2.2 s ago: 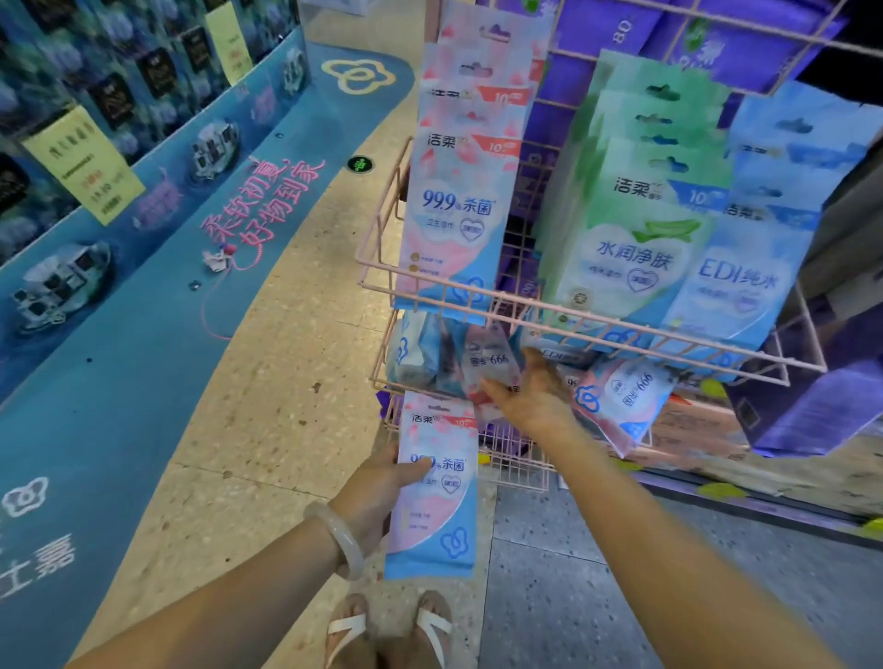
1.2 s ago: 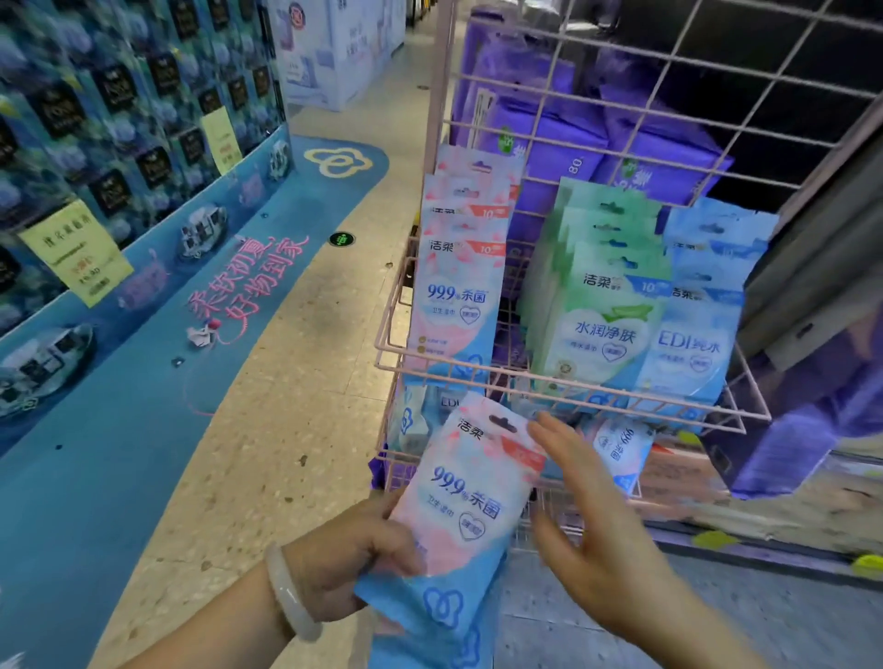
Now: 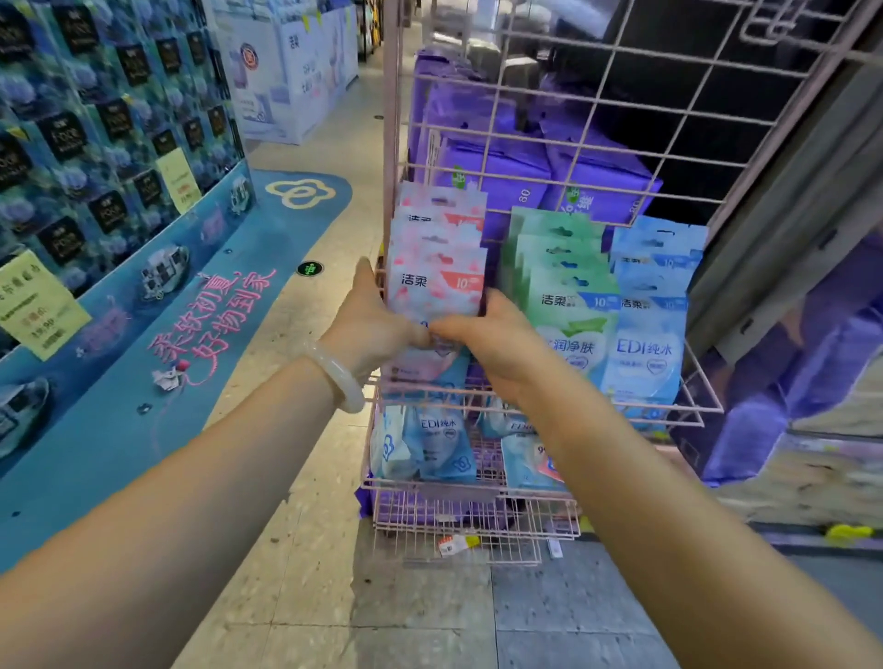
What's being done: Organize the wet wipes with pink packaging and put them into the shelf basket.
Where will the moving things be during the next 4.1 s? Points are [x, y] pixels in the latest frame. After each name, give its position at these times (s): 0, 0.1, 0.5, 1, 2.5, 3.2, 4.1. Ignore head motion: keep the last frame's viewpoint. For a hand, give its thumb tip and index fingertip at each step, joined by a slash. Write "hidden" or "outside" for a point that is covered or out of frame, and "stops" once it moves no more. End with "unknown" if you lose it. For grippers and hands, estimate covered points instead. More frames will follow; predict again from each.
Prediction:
pink wet wipes pouch: [432, 314] [424, 334] stops
pink wet wipes pouch: hidden hidden hidden hidden hidden [443, 448] [460, 436]
tall blue EDI wipes pouch: [444, 439] [444, 439] [444, 439] [443, 442] [673, 346] [660, 342] [660, 342]
left hand: [434, 345]/[401, 272] [413, 321]/[350, 258] [405, 508]/[392, 490] [419, 528]/[416, 511] [559, 419]/[561, 391] [406, 534]/[399, 520] [425, 489]/[422, 468]
right hand: [427, 331]/[442, 301] [450, 344]/[473, 300] [482, 474]/[486, 468] [451, 449]/[467, 459] [672, 360]/[704, 324] [453, 462]/[464, 454] [474, 443]/[478, 455]

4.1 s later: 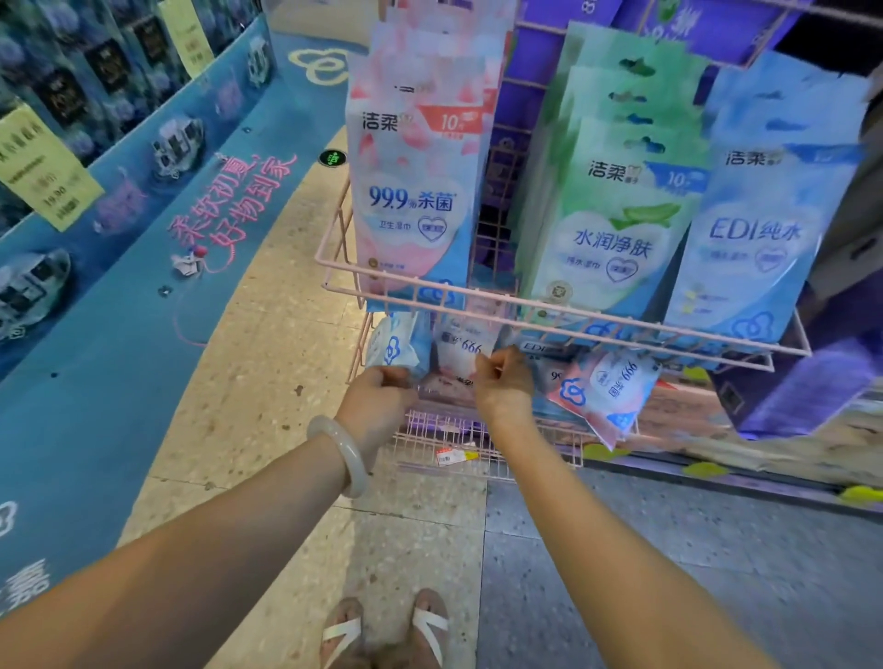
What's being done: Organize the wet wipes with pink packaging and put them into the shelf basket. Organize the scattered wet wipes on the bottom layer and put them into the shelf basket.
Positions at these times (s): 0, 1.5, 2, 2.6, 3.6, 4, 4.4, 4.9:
pink wet wipes pouch: [464, 345] [554, 466] [443, 371] [432, 137] [421, 203] [403, 214] stops
small blue EDI wipes pack: [397, 345] [444, 361] stops
stack of pink wet wipes pouches: [441, 41] [441, 41] [441, 41] hidden [439, 70] [430, 60] [430, 60] hidden
left hand: [417, 397]/[414, 374] [478, 386]/[478, 367] [442, 374]/[445, 317] [432, 198]/[396, 138] [419, 231]/[429, 118] [385, 197]/[298, 40] [464, 431]/[462, 398] [561, 403]/[568, 388]
right hand: [480, 355]/[482, 367] [586, 472]/[605, 492] [403, 294]/[416, 284] [463, 166]/[479, 142] [387, 194]/[433, 136] [500, 189]/[527, 145] [635, 430]/[653, 423] [595, 397]/[587, 407]

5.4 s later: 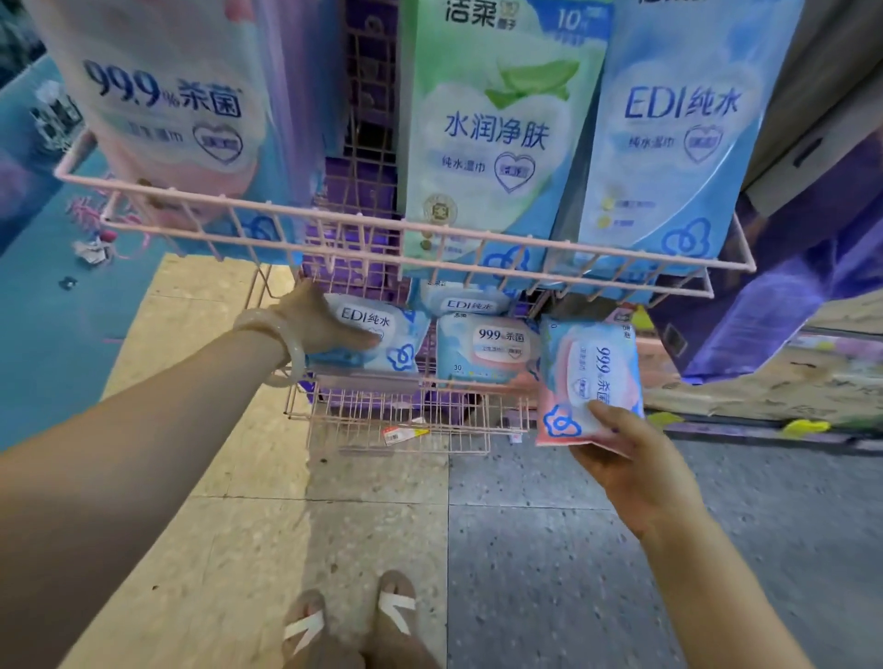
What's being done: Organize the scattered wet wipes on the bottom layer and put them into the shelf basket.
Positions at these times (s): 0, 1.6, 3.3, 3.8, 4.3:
small pink and blue 99.9% wipes pack: [590, 382] [593, 431] [618, 434] [626, 424] [580, 399]
small blue EDI wipes pack: [367, 334] [346, 293] [357, 274] stops
small blue EDI wipes pack: [465, 299] [465, 299] hidden hidden [362, 328]
left hand: [380, 340]/[340, 307] [334, 297]/[330, 266] unknown
right hand: [584, 409]/[580, 387] [591, 476]/[589, 444] [613, 489]/[612, 451] [622, 476]/[631, 448] [585, 445]/[583, 401]

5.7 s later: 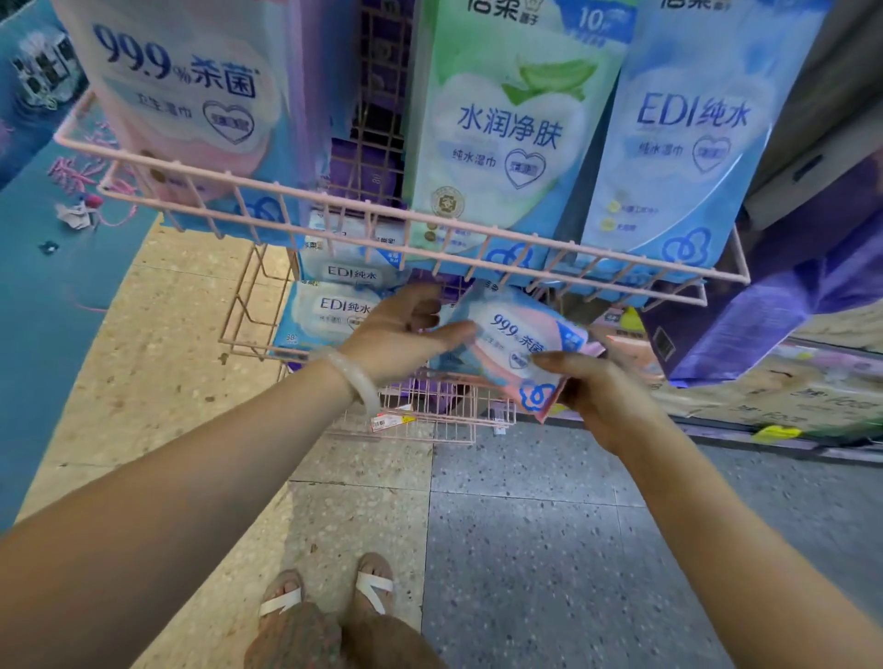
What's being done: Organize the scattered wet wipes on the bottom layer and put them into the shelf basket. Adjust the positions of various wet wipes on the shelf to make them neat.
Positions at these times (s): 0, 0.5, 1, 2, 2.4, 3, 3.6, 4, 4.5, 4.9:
small pink and blue 99.9% wipes pack: [521, 345] [498, 301] [490, 296] stops
small blue EDI wipes pack: [352, 259] [352, 259] [352, 259] [360, 267] [364, 275] [364, 275] [364, 275] hidden hidden hidden
small blue EDI wipes pack: [334, 317] [334, 317] [334, 317] [362, 321] [349, 320] stops
stack of green wet wipes pouches: [510, 117] [510, 117] [510, 117] [510, 117] [510, 117] [510, 117] [502, 76] [489, 37] [500, 11] [494, 28]
left hand: [475, 328]/[448, 297] [470, 281]/[453, 288] [378, 277]/[373, 264] [343, 273]/[310, 258] [398, 310]/[363, 241] [449, 348]/[454, 303] [536, 116]/[493, 75] [559, 95]/[510, 31] [573, 45]/outside [555, 121]/[430, 15]
right hand: [528, 372]/[533, 341] [521, 287]/[521, 290] [536, 284]/[545, 280] [463, 344]/[505, 305] [441, 333]/[484, 267] [448, 367]/[442, 347] outside/[522, 80] outside outside outside

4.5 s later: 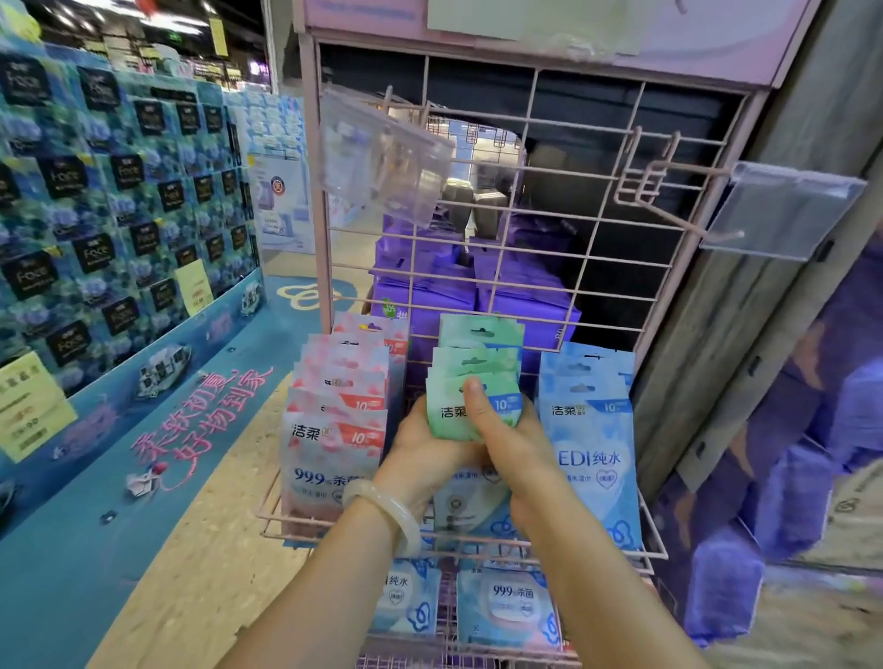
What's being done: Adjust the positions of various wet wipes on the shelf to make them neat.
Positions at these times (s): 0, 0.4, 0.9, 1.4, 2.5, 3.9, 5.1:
tall blue EDI wipes pouch: [590, 469] [590, 469] [590, 469] [590, 469] [589, 471] [621, 462] [600, 490]
stack of green wet wipes pouches: [475, 421] [472, 435] [470, 445] stops
stack of blue EDI wipes pouches: [586, 372] [586, 372] [586, 372] [586, 372] [586, 372] [614, 371] [592, 394]
left hand: [511, 441]/[489, 404] [508, 485]/[440, 412] [330, 491]/[293, 395] [357, 451]/[352, 384] [578, 514]/[562, 439] [652, 471]/[602, 407] [628, 516]/[574, 455]
right hand: [466, 383]/[473, 383] [467, 407]/[490, 388] [400, 347]/[361, 377] [402, 356]/[342, 376] [618, 440]/[622, 430] [649, 401]/[617, 404] [650, 400]/[647, 393]

